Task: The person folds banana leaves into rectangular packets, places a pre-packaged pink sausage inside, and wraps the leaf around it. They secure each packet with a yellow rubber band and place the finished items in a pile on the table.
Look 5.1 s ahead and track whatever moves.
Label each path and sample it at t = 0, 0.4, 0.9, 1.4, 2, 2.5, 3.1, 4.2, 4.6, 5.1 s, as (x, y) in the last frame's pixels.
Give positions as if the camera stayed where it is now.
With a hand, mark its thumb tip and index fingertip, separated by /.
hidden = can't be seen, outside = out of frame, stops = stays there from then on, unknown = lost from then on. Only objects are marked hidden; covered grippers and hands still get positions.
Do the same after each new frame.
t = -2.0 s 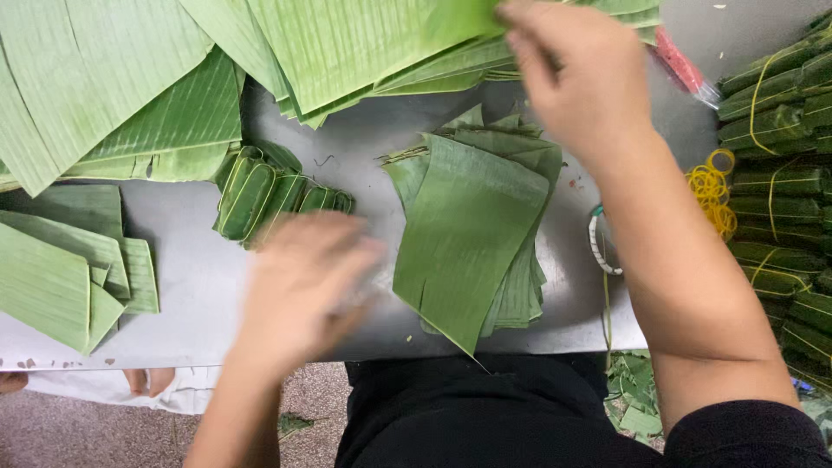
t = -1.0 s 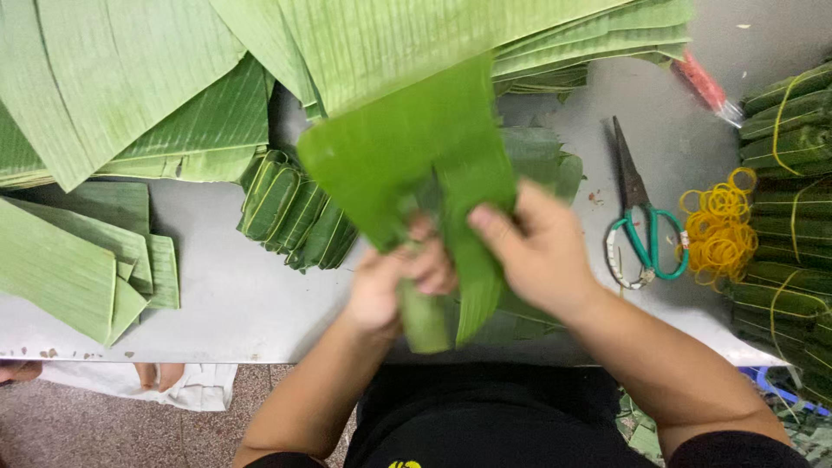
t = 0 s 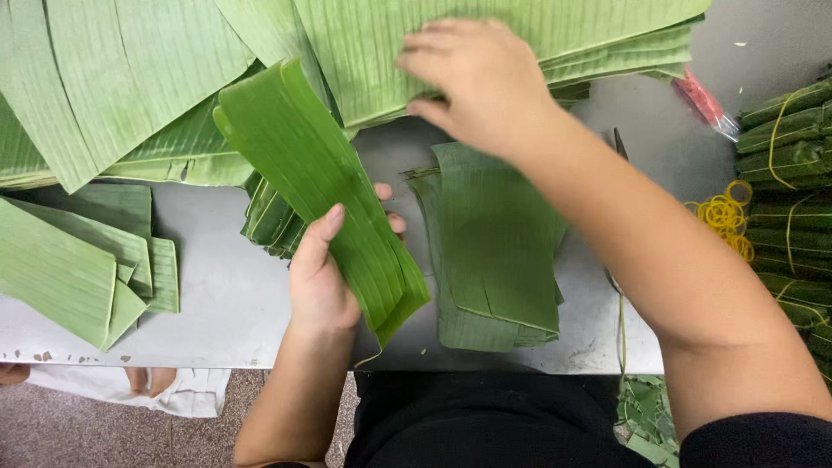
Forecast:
dark green banana leaf wrapper: (497, 237) (497, 237) (497, 237) (497, 237) (497, 237) (497, 237) (497, 237) (497, 237) (539, 261) (531, 213)
bright green banana leaf piece: (322, 202) (325, 198) (380, 271) (352, 331) (473, 265) (508, 255) (512, 250) (508, 244) (499, 225) (499, 236)
large pale banana leaf: (416, 52) (427, 59) (448, 104) (177, 267) hidden hidden hidden hidden hidden hidden
pink wrapped sausage: (699, 97) (699, 97) (699, 97) (699, 97) (699, 97) (712, 119) (508, 277) hidden hidden hidden
left hand: (334, 209)/(368, 185) (262, 177)/(333, 146) (341, 199)/(353, 164) (336, 273)/(341, 246) (474, 236)/(486, 218) (503, 301)/(522, 268) (468, 275)/(469, 271) (497, 274)/(496, 251) (485, 300)/(508, 264) (483, 286)/(507, 267)
right hand: (420, 113)/(411, 65) (454, 115)/(450, 109) (525, 119)/(496, 102) (457, 209)/(456, 72) (604, 228)/(600, 222) (708, 152)/(729, 145) (542, 287)/(538, 295) (522, 276)/(523, 251) (543, 250)/(526, 218) (536, 322)/(525, 243)

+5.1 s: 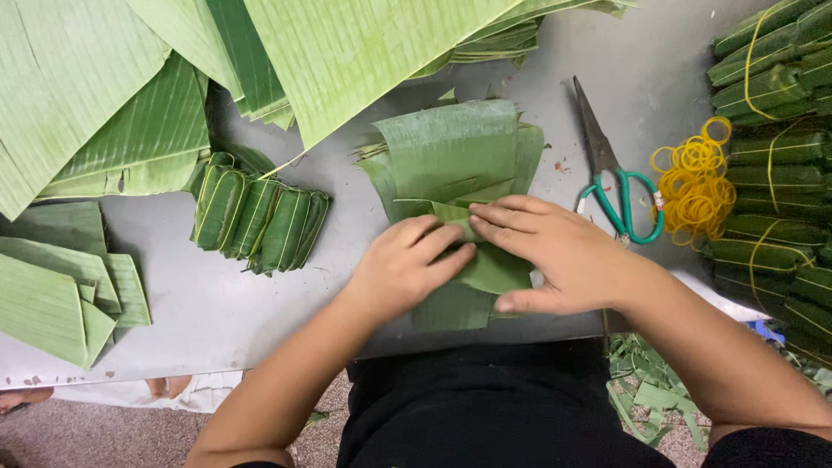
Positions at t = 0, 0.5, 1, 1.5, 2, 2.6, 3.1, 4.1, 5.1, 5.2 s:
dark green banana leaf wrapper: (462, 195) (464, 184) (465, 197) (459, 167) (441, 170) (453, 256) (478, 275) (497, 342) (543, 304) (536, 291)
left hand: (443, 273)/(465, 250) (465, 217)/(458, 196) (461, 225)/(457, 202) (453, 194)/(450, 165) (447, 186)/(429, 144) (466, 269)/(463, 224) (476, 337)/(461, 211) (477, 321)/(522, 310) (536, 326)/(535, 251) (532, 325)/(520, 237)
right hand: (500, 304)/(480, 222) (485, 250)/(485, 210) (480, 223)/(479, 198) (471, 193)/(467, 162) (474, 183)/(460, 137) (483, 320)/(452, 261) (492, 333)/(480, 241) (484, 329)/(480, 303) (550, 272)/(528, 257) (586, 224)/(571, 217)

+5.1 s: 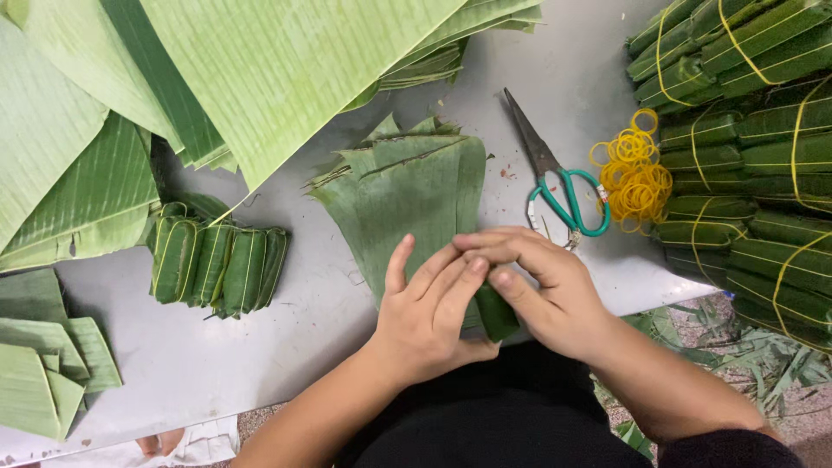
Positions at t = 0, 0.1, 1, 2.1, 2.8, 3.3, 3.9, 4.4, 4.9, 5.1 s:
dark green banana leaf wrapper: (491, 306) (485, 294) (442, 307) (406, 322) (435, 319) (254, 291) (252, 213) stops
yellow rubber band: hidden hidden (461, 248) (447, 256) (467, 320) (249, 296) hidden hidden hidden hidden
large pale banana leaf: (293, 65) (293, 65) (293, 65) (293, 65) (293, 65) (293, 65) (267, 139) (475, 92) (375, 171) (385, 182)
left hand: (496, 327)/(479, 256) (492, 327)/(465, 244) (437, 366)/(416, 253) (431, 331)/(346, 322) (448, 396)/(425, 260) (277, 332)/(225, 256) (226, 298)/(285, 230) (242, 222)/(248, 217) (373, 231)/(370, 204) (364, 240)/(384, 220)
right hand: (498, 274)/(478, 262) (529, 224)/(516, 219) (495, 224)/(491, 250) (466, 277)/(427, 233) (466, 308)/(421, 269) (380, 239)/(361, 231) (390, 223)/(393, 237) (526, 160)/(520, 147) (453, 252)/(452, 224) (499, 216)/(493, 206)

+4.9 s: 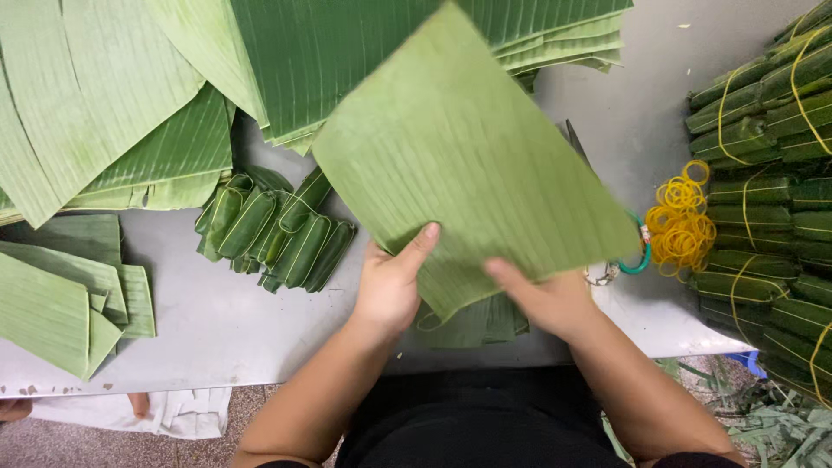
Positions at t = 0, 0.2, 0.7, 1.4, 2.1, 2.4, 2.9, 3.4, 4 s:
large pale banana leaf: (462, 169) (468, 181) (422, 190) (459, 258) (325, 160) (571, 347) (488, 334) (438, 296) (442, 311)
teal-handled scissors: (605, 208) (605, 208) (605, 208) (605, 208) (605, 208) (605, 208) (605, 208) (619, 198) (639, 256)
left hand: (428, 228)/(425, 203) (418, 235)/(438, 219) (414, 230)/(427, 201) (484, 244)/(494, 221) (361, 225)/(370, 194) (515, 319)/(544, 302) (491, 317)/(490, 236) (433, 266)/(441, 259) (417, 276)/(431, 270)
right hand: (500, 260)/(501, 233) (552, 232)/(545, 221) (499, 263)/(499, 246) (487, 280)/(488, 269) (618, 410)/(600, 384) (585, 371)/(575, 315) (505, 327)/(511, 301) (535, 255)/(573, 192) (525, 307)/(532, 235)

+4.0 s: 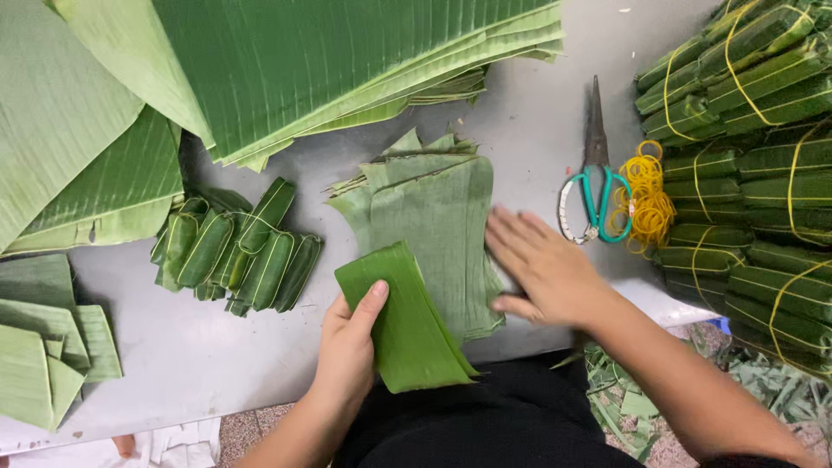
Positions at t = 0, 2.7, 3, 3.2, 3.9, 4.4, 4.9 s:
large pale banana leaf: (403, 319) (435, 264) (428, 250) (431, 249) (431, 249) (428, 232) (425, 216)
left hand: (379, 286)/(394, 278) (445, 325)/(444, 285) (449, 311)/(439, 272) (431, 295)/(423, 262) (420, 279)/(404, 277) (430, 265)/(423, 247) (427, 271)/(427, 248)

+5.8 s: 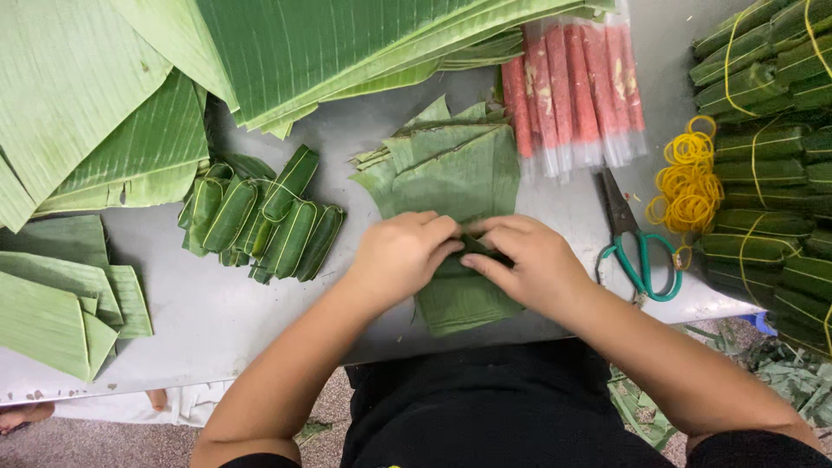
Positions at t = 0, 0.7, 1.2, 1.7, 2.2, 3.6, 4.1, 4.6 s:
dark green banana leaf wrapper: (458, 227) (449, 216) (434, 180) (441, 232) (441, 254) (524, 308) (545, 303) (528, 308)
left hand: (459, 252)/(452, 241) (439, 246)/(431, 229) (432, 218)/(425, 184) (449, 257)/(438, 204) (469, 278)/(456, 220) (502, 355)/(493, 248) (526, 348)/(513, 260) (515, 368)/(503, 254)
right hand: (467, 270)/(471, 248) (458, 252)/(459, 230) (457, 219)/(437, 190) (468, 235)/(451, 180) (469, 311)/(450, 265) (510, 273)/(501, 251) (547, 273)/(515, 260) (695, 158)/(705, 161)

